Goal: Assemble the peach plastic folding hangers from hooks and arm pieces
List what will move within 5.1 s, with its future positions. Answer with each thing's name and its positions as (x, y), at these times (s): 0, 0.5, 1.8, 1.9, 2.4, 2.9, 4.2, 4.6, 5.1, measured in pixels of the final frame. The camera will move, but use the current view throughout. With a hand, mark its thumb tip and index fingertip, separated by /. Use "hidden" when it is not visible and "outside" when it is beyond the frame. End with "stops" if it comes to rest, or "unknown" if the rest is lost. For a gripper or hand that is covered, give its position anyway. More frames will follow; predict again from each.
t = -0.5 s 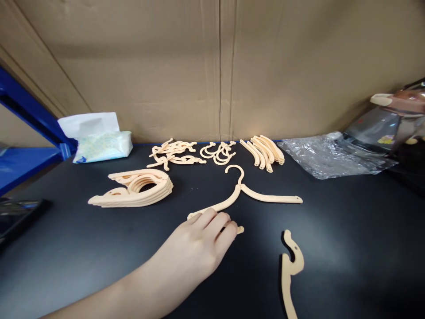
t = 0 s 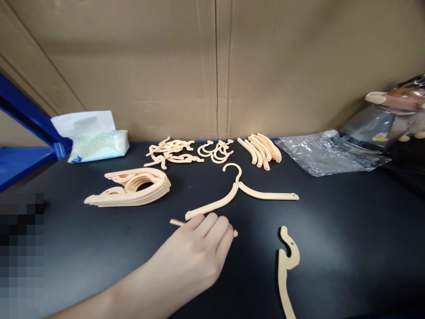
peach folding hanger body with hook: (238, 186) (238, 186) (229, 199) (229, 199) (230, 200) (230, 199) (232, 200) stops
peach notched hanger end piece: (209, 229) (186, 198) (189, 208) (189, 207) (189, 208) (189, 208) (186, 210) (188, 211) hidden
left hand: (226, 233)/(225, 235) (186, 202)/(178, 215) (205, 214)/(183, 221) (204, 214)/(182, 220) (204, 214)/(183, 219) (203, 216)/(182, 221) (202, 215)/(182, 222) stops

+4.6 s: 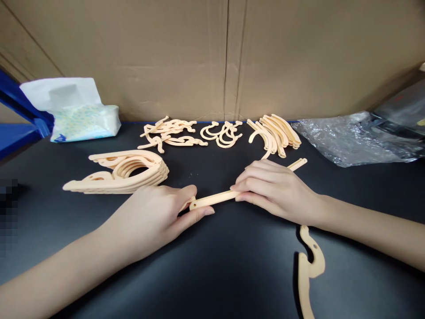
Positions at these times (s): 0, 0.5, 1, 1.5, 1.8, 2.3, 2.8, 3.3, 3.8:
peach folding hanger body with hook: (242, 191) (243, 191) (242, 190) (242, 191) (244, 192) (245, 198) (245, 203) (243, 193) (249, 208)
peach notched hanger end piece: (189, 202) hidden hidden hidden (138, 196) (200, 177) (210, 188) (207, 194) (204, 190)
left hand: (208, 209)/(183, 215) (204, 207)/(180, 216) (210, 206)/(198, 197) (209, 208)/(198, 198) (197, 205)/(201, 206) (191, 196)/(203, 202) (213, 211)/(209, 188) (204, 201)/(208, 192) (191, 195)/(206, 193)
right hand: (238, 197)/(237, 196) (239, 196)/(238, 195) (239, 195)/(236, 195) (238, 194)/(237, 195) (238, 200)/(238, 197) (238, 206)/(238, 202) (236, 212)/(240, 205) (234, 205)/(234, 191) (239, 180)/(243, 181)

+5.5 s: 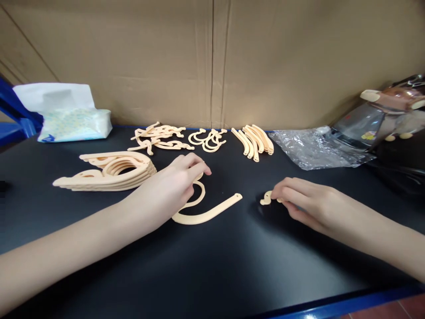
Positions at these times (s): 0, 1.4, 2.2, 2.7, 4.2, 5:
peach folding hanger body with hook: (189, 211) (177, 187) (179, 187) (180, 188) (214, 199) (235, 216)
peach notched hanger end piece: hidden (186, 163) (188, 160) (188, 161) (188, 162) (215, 202)
peach notched hanger end piece: (278, 198) (245, 200) (245, 208) (246, 211) (248, 195) (236, 193)
left hand: (189, 181)/(208, 177) (229, 203)/(223, 205) (228, 210)/(231, 211) (230, 212)/(231, 213) (233, 212)/(221, 172) (215, 204)/(232, 180)
right hand: (289, 200)/(273, 203) (241, 206)/(262, 212) (245, 213)/(255, 222) (245, 216)/(254, 223) (251, 202)/(235, 199) (245, 206)/(238, 195)

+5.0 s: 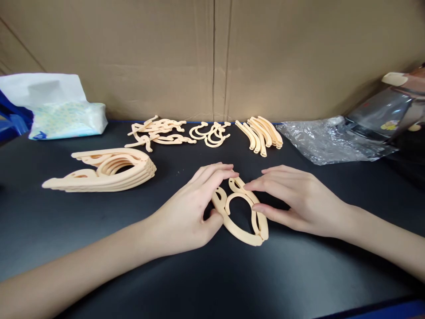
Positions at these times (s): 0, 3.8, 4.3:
peach folding hanger body with hook: (243, 217) (103, 167) (103, 167)
right hand: (255, 207)/(247, 194) (252, 192)/(243, 187) (253, 193)/(242, 186)

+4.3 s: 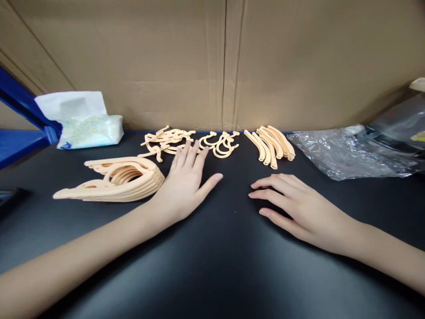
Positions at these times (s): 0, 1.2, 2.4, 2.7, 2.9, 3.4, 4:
pair of peach notched hanger end pieces: (188, 148) (232, 188) (236, 218) (237, 219) (234, 218) (233, 223) (233, 223)
peach hanger hook: hidden hidden (219, 147) (217, 145) (219, 150) (230, 230) (235, 226)
left hand: (221, 176)/(209, 152) (230, 210)/(244, 191) (220, 232)/(238, 223) (219, 231)/(236, 223) (217, 228)/(234, 216) (226, 238)/(240, 216) (224, 234)/(240, 225)
right hand: (264, 210)/(252, 200) (268, 200)/(255, 199) (224, 147)/(230, 154) (225, 144)/(228, 151) (230, 160)/(233, 168) (239, 236)/(239, 248) (282, 140)/(283, 144)

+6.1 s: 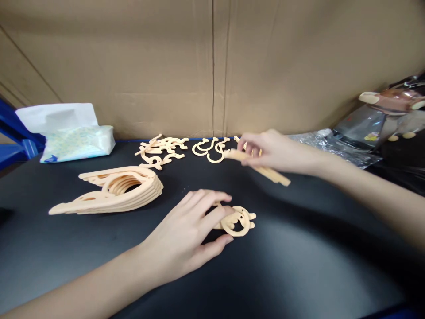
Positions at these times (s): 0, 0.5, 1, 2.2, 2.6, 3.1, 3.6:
pair of peach notched hanger end pieces: (232, 219) (232, 219) (232, 219) (232, 219) (232, 219) (232, 219) (233, 229)
peach hanger hook: (235, 222) (235, 222) (235, 222) (235, 222) (227, 230) (235, 225) (254, 213)
pair of peach curved hanger arms: (259, 166) (245, 202) stops
left hand: (227, 231)/(236, 214) (229, 232)/(234, 192) (227, 229)/(235, 194) (213, 199)/(219, 189) (217, 210)/(222, 209) (213, 203)/(220, 199) (231, 239)/(228, 225)
right hand: (245, 161)/(242, 154) (249, 143)/(256, 134) (241, 146)/(254, 135) (258, 221)/(245, 211) (245, 239)/(239, 236) (250, 226)/(248, 234) (252, 203)/(253, 198)

